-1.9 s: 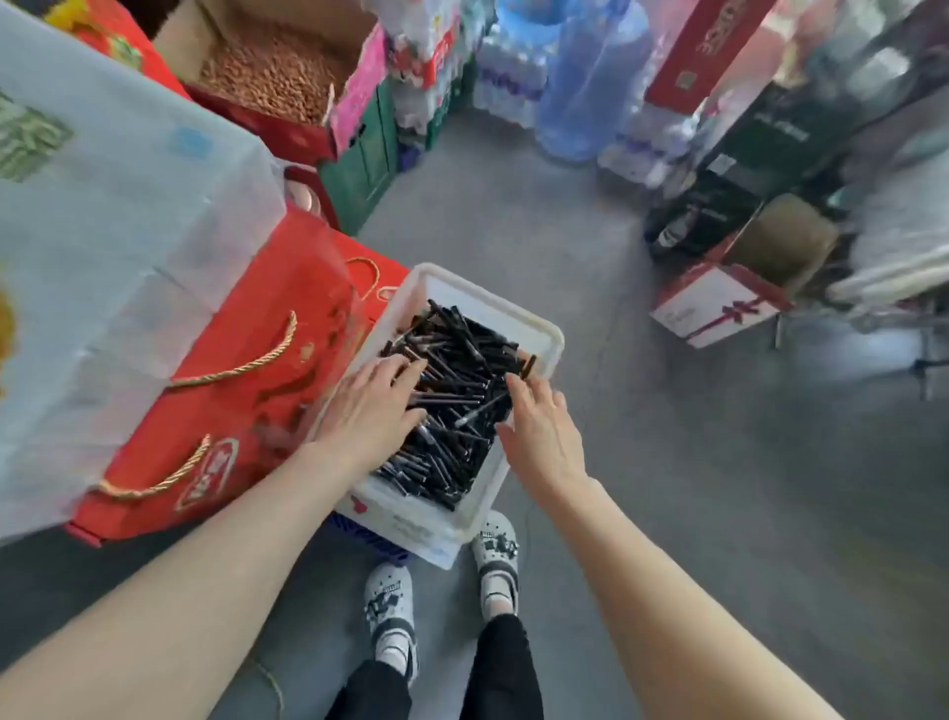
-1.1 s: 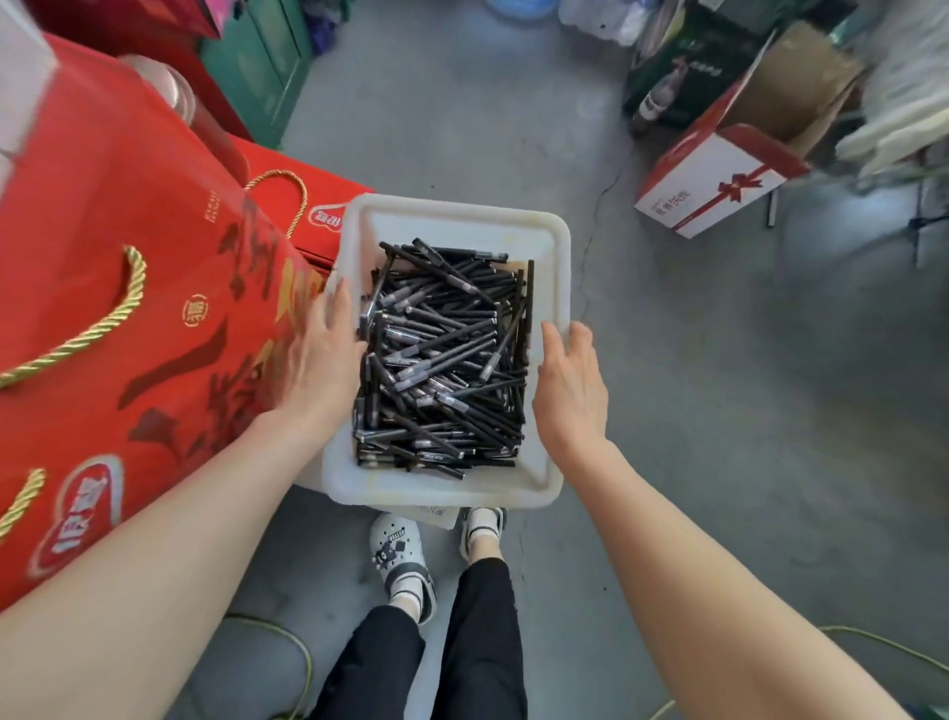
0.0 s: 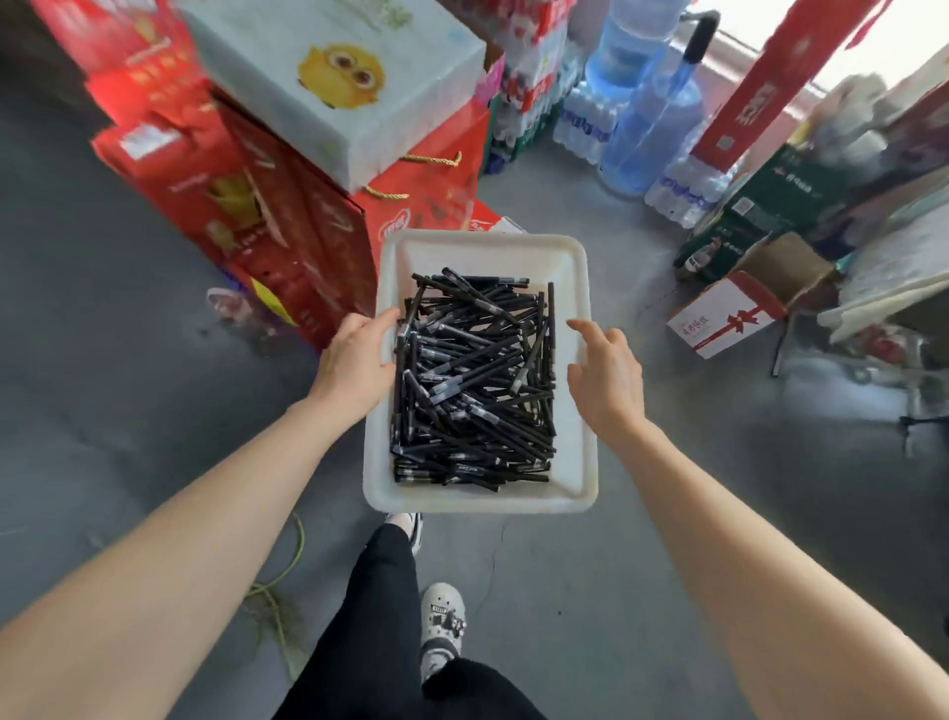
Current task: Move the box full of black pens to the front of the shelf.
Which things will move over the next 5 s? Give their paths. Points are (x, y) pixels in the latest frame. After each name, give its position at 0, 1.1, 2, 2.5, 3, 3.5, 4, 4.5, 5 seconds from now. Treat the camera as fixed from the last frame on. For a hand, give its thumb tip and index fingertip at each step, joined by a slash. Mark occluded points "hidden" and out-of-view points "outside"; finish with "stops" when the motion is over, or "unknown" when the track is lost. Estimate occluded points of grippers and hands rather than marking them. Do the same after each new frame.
white plastic box of black pens: (480, 374) outside outside outside outside hidden hidden hidden hidden
left hand: (384, 359)/(396, 306) outside unknown
right hand: (585, 367)/(574, 318) outside outside outside unknown

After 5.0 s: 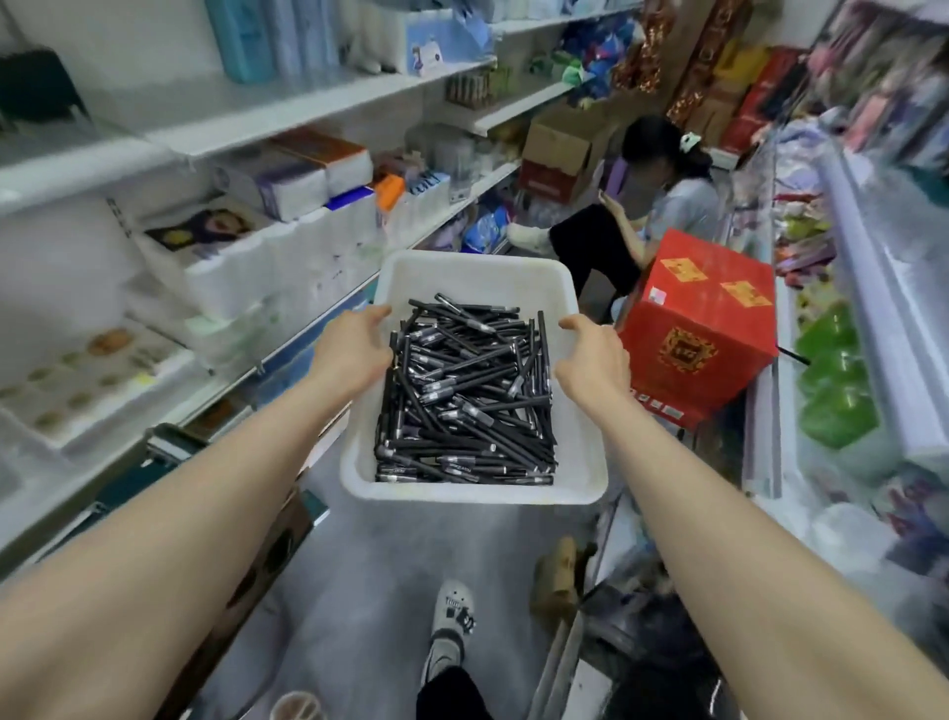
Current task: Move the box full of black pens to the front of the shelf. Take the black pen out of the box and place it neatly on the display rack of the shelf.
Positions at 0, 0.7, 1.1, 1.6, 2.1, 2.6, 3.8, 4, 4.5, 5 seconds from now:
white plastic box of black pens: (473, 380) (565, 228) (636, 216) (696, 264) (699, 272) (701, 274) (712, 278) stops
black pen: hidden hidden hidden hidden hidden hidden (885, 138) (940, 129) outside outside
left hand: (378, 350)/(389, 304) (518, 180)/(526, 162) (602, 161)/(612, 146) (680, 197)/(691, 189) (746, 201)/(760, 204) (753, 205)/(767, 214) (865, 160)/(904, 142) (875, 179)/(922, 163) (877, 182)/(914, 181) (875, 183)/(912, 181)
right hand: (575, 364)/(567, 317) (630, 216)/(633, 193) (694, 207)/(706, 191) (765, 257)/(788, 236) (779, 247)/(799, 229) (756, 271)/(790, 265) (895, 135)/(899, 133) outside outside outside

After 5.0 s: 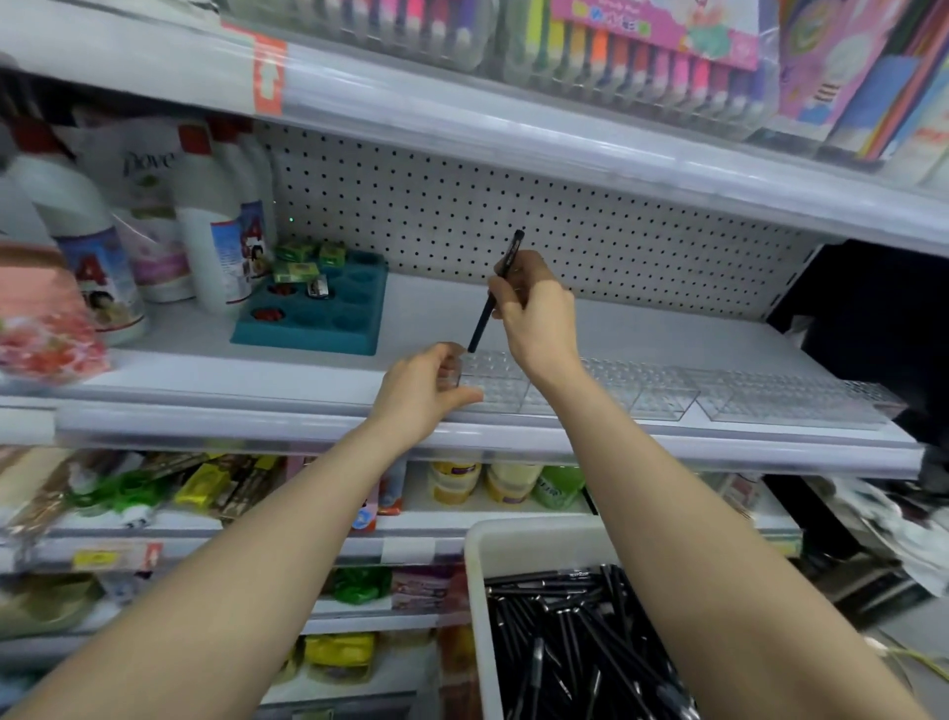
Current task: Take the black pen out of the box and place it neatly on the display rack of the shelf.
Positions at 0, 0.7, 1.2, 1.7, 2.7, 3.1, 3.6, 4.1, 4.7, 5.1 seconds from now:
black pen: (495, 291) (477, 329) stops
black pen: hidden hidden hidden hidden (591, 412) (554, 293) (523, 292) (488, 330) stops
left hand: (483, 390)/(462, 347) (482, 390)/(460, 347) (476, 390)/(441, 337) (542, 566)/(546, 525) (533, 423)/(528, 375) (455, 407)/(476, 355) (454, 406)/(474, 361) (455, 404)/(471, 359) (533, 514)/(545, 476) (565, 609)/(568, 586)
right hand: (496, 277)/(501, 273) (474, 322)/(479, 324) (572, 430)/(566, 432) (576, 635)/(603, 620) (606, 426)/(599, 418) (557, 294)/(549, 297) (521, 297)/(519, 304) (485, 336)/(489, 342) (605, 460)/(588, 450) (591, 625)/(593, 605)

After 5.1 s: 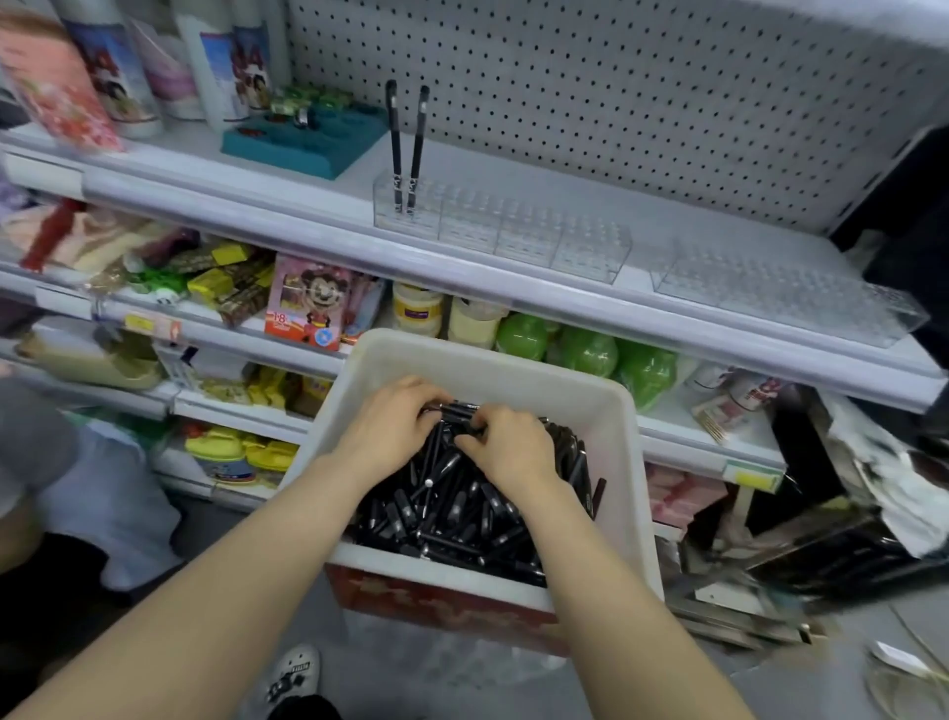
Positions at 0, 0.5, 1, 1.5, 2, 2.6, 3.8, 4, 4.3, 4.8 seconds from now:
black pen: hidden (485, 400) (445, 332) (505, 152) (437, 143) (431, 152) stops
black pen: hidden hidden hidden hidden hidden hidden (487, 403) (487, 354) (475, 313) (510, 115)
left hand: (436, 412)/(448, 399) (459, 395)/(462, 394) (434, 335)/(436, 337) (396, 228)/(413, 183) (395, 241)/(416, 191) (396, 238)/(416, 177) (480, 394)/(476, 414) (480, 372)/(477, 380) (459, 321)/(463, 300) (403, 233)/(428, 178)
right hand: (459, 434)/(473, 426) (504, 357)/(503, 354) (463, 338)/(456, 325) (503, 158)/(499, 155) (432, 148)/(437, 161) (453, 155)/(454, 156) (507, 363)/(505, 359) (512, 336)/(508, 324) (488, 327)/(486, 314) (510, 123)/(509, 128)

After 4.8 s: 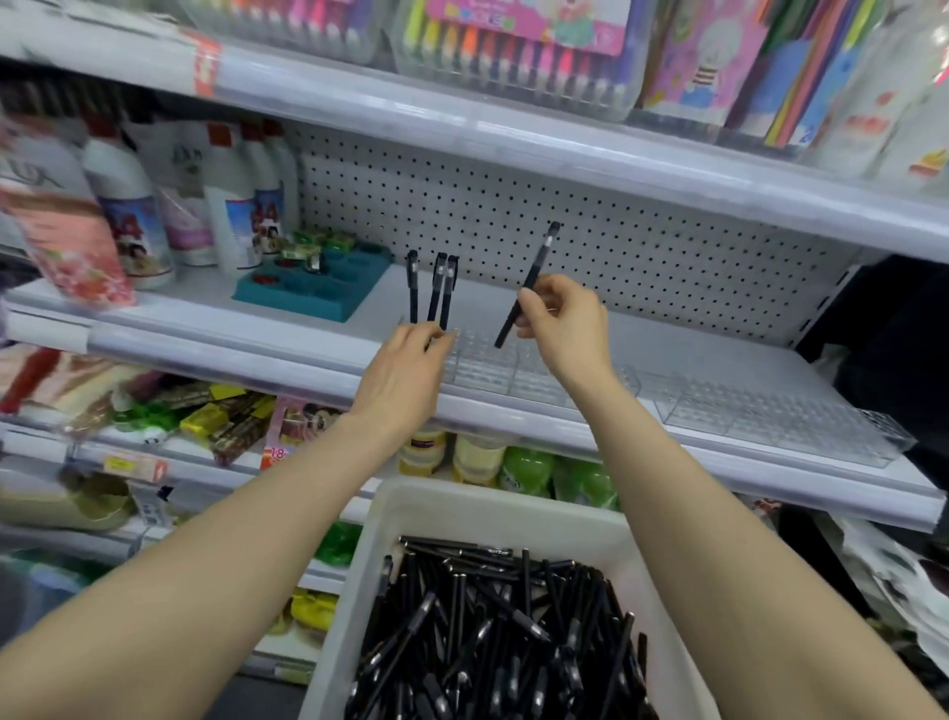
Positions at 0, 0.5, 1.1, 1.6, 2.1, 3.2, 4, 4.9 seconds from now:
black pen: (528, 285) (489, 276) (460, 308) stops
black pen: hidden hidden hidden hidden hidden (525, 313) (477, 313) (475, 313)
left hand: (421, 380)/(445, 330) (416, 392)/(443, 341) (416, 390)/(442, 340) (434, 402)/(454, 355) (465, 562)/(480, 544) (421, 383)/(448, 333) (409, 389)/(441, 340) (459, 515)/(480, 472)
right hand: (527, 290)/(525, 293) (488, 282)/(486, 290) (457, 317)/(462, 320) (513, 363)/(504, 351) (516, 624)/(515, 599) (528, 298)/(534, 296) (478, 305)/(481, 315) (527, 501)/(519, 496)

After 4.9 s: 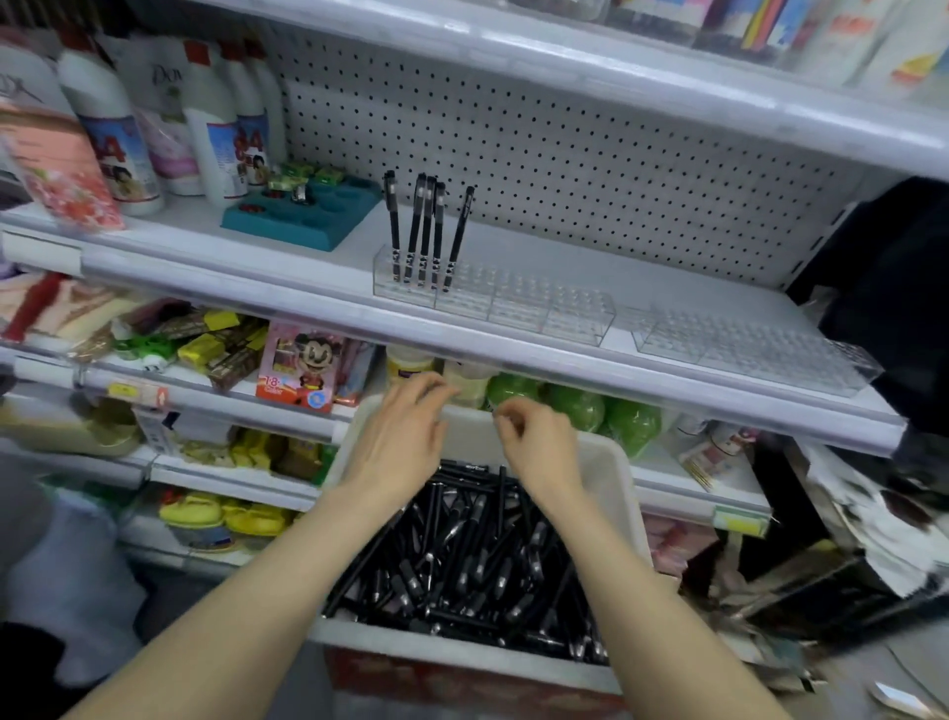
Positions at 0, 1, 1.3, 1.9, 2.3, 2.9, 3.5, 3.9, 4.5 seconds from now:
black pen: hidden (500, 395) (473, 352) (506, 197) (470, 243) stops
left hand: (435, 428)/(456, 389) (466, 419)/(467, 429) (447, 347)/(453, 324) (421, 304)/(436, 264) (413, 319)/(435, 268) (419, 312)/(438, 256) (434, 477)/(447, 454) (444, 477)/(448, 470) (460, 407)/(464, 410)
right hand: (501, 418)/(495, 414) (519, 377)/(515, 350) (480, 360)/(478, 350) (505, 201)/(504, 207) (467, 247)/(470, 254) (495, 260)/(494, 248) (492, 489)/(479, 481) (488, 483)/(483, 479) (496, 376)/(515, 367)

